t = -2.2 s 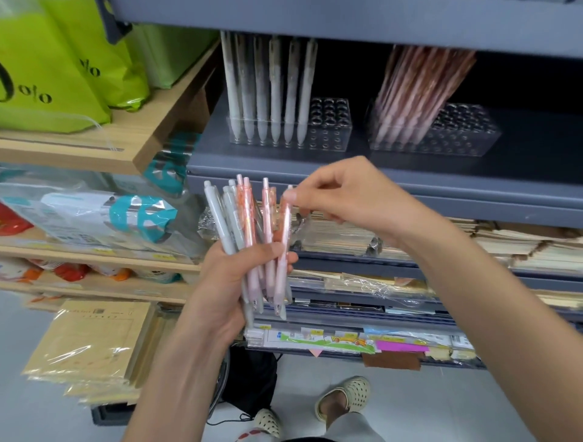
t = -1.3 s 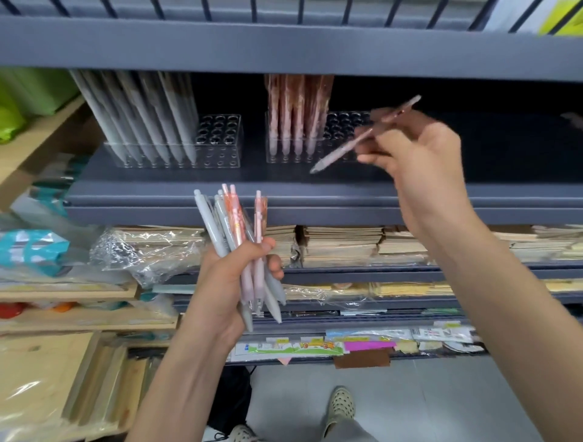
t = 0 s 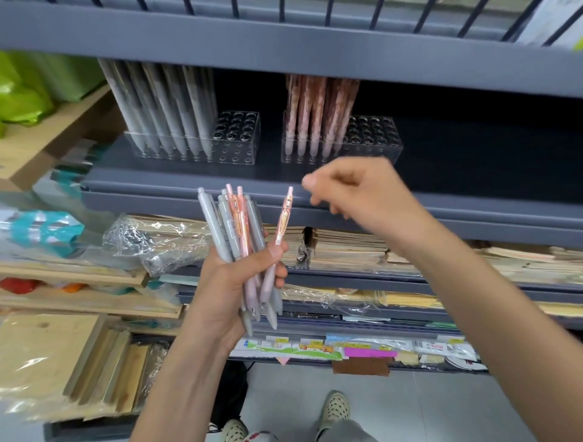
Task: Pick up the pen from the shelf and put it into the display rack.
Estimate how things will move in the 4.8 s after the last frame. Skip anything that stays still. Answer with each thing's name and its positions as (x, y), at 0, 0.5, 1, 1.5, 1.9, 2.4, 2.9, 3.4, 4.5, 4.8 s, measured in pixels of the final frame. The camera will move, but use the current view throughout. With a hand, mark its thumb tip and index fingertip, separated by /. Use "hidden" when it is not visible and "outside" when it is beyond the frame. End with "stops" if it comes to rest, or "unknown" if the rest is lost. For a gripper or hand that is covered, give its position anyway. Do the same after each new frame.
bunch of pink and gray pens: (242, 252) (248, 240) (254, 235) (230, 244) (196, 258) (143, 265) (114, 268) (111, 276) (148, 280) (172, 280)
pink pen: (277, 244) (350, 160) (369, 112) (345, 119) hidden hidden hidden hidden hidden hidden
gray pen: hidden (268, 243) (281, 242) (256, 253) (224, 269) (212, 207) (225, 88) (223, 93) (210, 94) (210, 94)
white pen: hidden hidden hidden hidden hidden hidden hidden (112, 297) (168, 284) (195, 249)
gray pen: hidden hidden hidden hidden hidden hidden hidden (131, 261) (170, 265) (193, 275)
left hand: (283, 250)/(277, 242) (273, 243)/(274, 222) (287, 238)/(283, 223) (266, 253)/(259, 237) (232, 268)/(230, 249) (174, 267)/(170, 257) (134, 265)/(154, 248) (135, 278)/(157, 264) (177, 274)/(196, 259) (200, 280)/(212, 268)
right hand: (304, 183)/(305, 194) (379, 138)/(374, 138) (393, 97)/(384, 100) (350, 84)/(351, 88) (253, 194)/(257, 204) (233, 152)/(232, 171) (249, 90)/(252, 102) (235, 69)/(247, 72) (197, 232)/(198, 234) (242, 192)/(239, 192)

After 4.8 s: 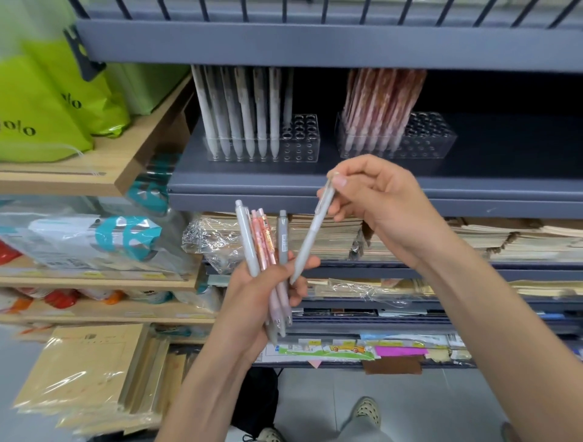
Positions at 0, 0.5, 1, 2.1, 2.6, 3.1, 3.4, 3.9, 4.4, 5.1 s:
bunch of pink and gray pens: (265, 268) (266, 263) (246, 273) (249, 255) (251, 254) (237, 259) (233, 265) (232, 265) (238, 263) (284, 251)
white pen: (313, 230) (357, 122) (299, 99) (285, 101) (285, 101) (285, 101) hidden hidden hidden hidden
gray pen: (283, 262) (285, 253) (263, 263) (271, 244) (286, 204) (317, 95) (293, 104) (287, 108) (280, 107) hidden
pink pen: hidden hidden hidden hidden hidden hidden hidden (246, 253) (258, 250) (325, 209)
white pen: hidden hidden hidden hidden hidden hidden hidden hidden (248, 265) (296, 252)
pink pen: hidden hidden hidden hidden hidden hidden hidden hidden (237, 258) (285, 243)
white pen: hidden hidden hidden hidden hidden hidden hidden hidden (224, 252) (272, 238)
left hand: (292, 266)/(299, 256) (292, 253)/(293, 248) (263, 259)/(263, 256) (272, 246)/(277, 247) (274, 248)/(277, 249) (260, 242)/(256, 246) (252, 251)/(248, 247) (256, 252)/(258, 251) (269, 254)/(263, 250) (313, 240)/(315, 240)
right hand: (336, 181)/(329, 183) (363, 123)/(358, 118) (307, 78)/(306, 78) (264, 215)/(273, 217) (288, 187)/(283, 182) (339, 93)/(330, 90) (301, 77)/(302, 75) (296, 93)/(297, 88) (258, 207)/(265, 206) (329, 200)/(323, 191)

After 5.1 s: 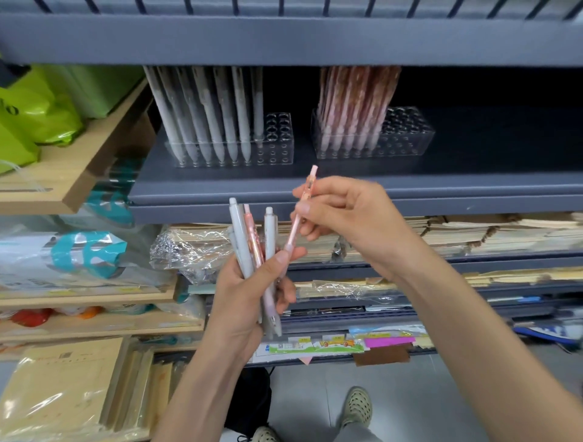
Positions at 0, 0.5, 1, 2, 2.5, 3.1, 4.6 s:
bunch of pink and gray pens: (257, 266) (313, 242) (339, 235) (325, 247) (301, 245) (214, 260) (190, 282)
pink pen: (300, 217) (473, 93) (385, 96) (382, 100) hidden hidden hidden
white pen: (271, 266) (330, 245) (357, 234) (347, 247) (331, 241) (304, 122) (258, 112)
pink pen: (258, 257) (314, 237) (339, 228) (325, 240) (305, 239) (218, 252) (206, 269)
white pen: (243, 252) (300, 228) (326, 222) (311, 235) (290, 231) (204, 248) (175, 270)
left hand: (288, 252)/(290, 252) (337, 226)/(340, 229) (362, 218)/(361, 219) (348, 231)/(348, 232) (329, 229)/(332, 228) (239, 239)/(238, 250) (201, 259)/(205, 271)
right hand: (303, 208)/(297, 198) (482, 91)/(484, 91) (397, 74)/(388, 73) (405, 90)/(395, 90) (325, 199)/(325, 199) (298, 123)/(298, 120) (274, 133)/(266, 134)

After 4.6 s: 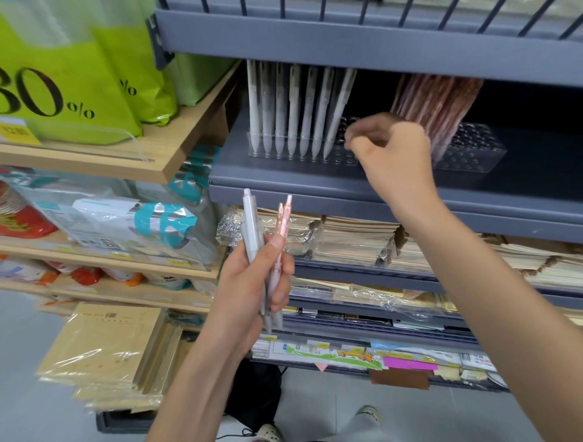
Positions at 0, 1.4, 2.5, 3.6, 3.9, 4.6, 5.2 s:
bunch of pink and gray pens: (264, 257) (381, 240) (347, 260) (288, 260) (275, 257) (270, 245) hidden
pink pen: (280, 248) (508, 109) hidden hidden hidden hidden hidden
gray pen: hidden (393, 249) (363, 271) (396, 98) (362, 95) (352, 103) hidden
white pen: (253, 244) (370, 227) (335, 246) (289, 249) (277, 249) (276, 239) (336, 225)
gray pen: hidden (378, 242) (344, 262) hidden hidden (264, 251) (314, 239)
left hand: (278, 237)/(277, 250) (402, 215)/(401, 221) (362, 247)/(372, 250) (281, 225)/(303, 252) (277, 233)/(291, 250) (271, 234)/(276, 238) (328, 229)/(339, 226)
right hand: (354, 133)/(346, 134) (544, 110)/(546, 101) (441, 171)/(434, 176) (395, 109)/(399, 101) (371, 98)/(366, 100) (367, 108)/(356, 95) (349, 194)/(347, 200)

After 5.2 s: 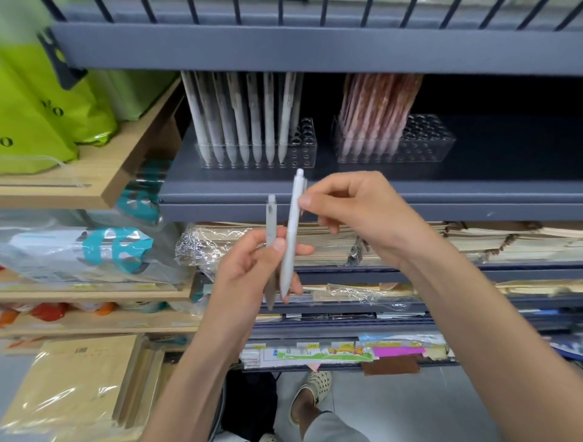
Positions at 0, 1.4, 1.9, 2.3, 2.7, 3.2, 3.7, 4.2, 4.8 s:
white pen: (291, 233) (297, 109) (297, 106) (297, 106) (297, 106) hidden hidden hidden hidden
gray pen: (271, 252) (265, 202) (255, 176) (299, 153) (327, 101) (295, 121) (298, 116) (298, 116) hidden
left hand: (282, 240)/(294, 235) (258, 204)/(277, 201) (252, 199)/(247, 189) (282, 193)/(286, 178) (274, 206)/(265, 183) (274, 205)/(264, 182) (274, 207)/(267, 185) (263, 283)/(274, 279) outside
right hand: (301, 200)/(300, 207) (304, 78)/(313, 78) (308, 105)/(296, 107) (307, 139)/(304, 137) (348, 98)/(341, 92) (300, 89)/(298, 94) (318, 113)/(307, 111) (410, 288)/(401, 289) outside

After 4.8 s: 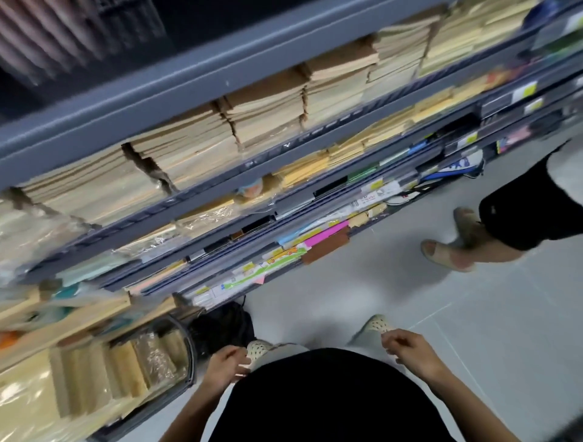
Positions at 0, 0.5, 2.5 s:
left hand: (244, 355)/(247, 358) (344, 266)/(353, 268) outside
right hand: (388, 347)/(382, 346) (495, 272)/(491, 272) outside

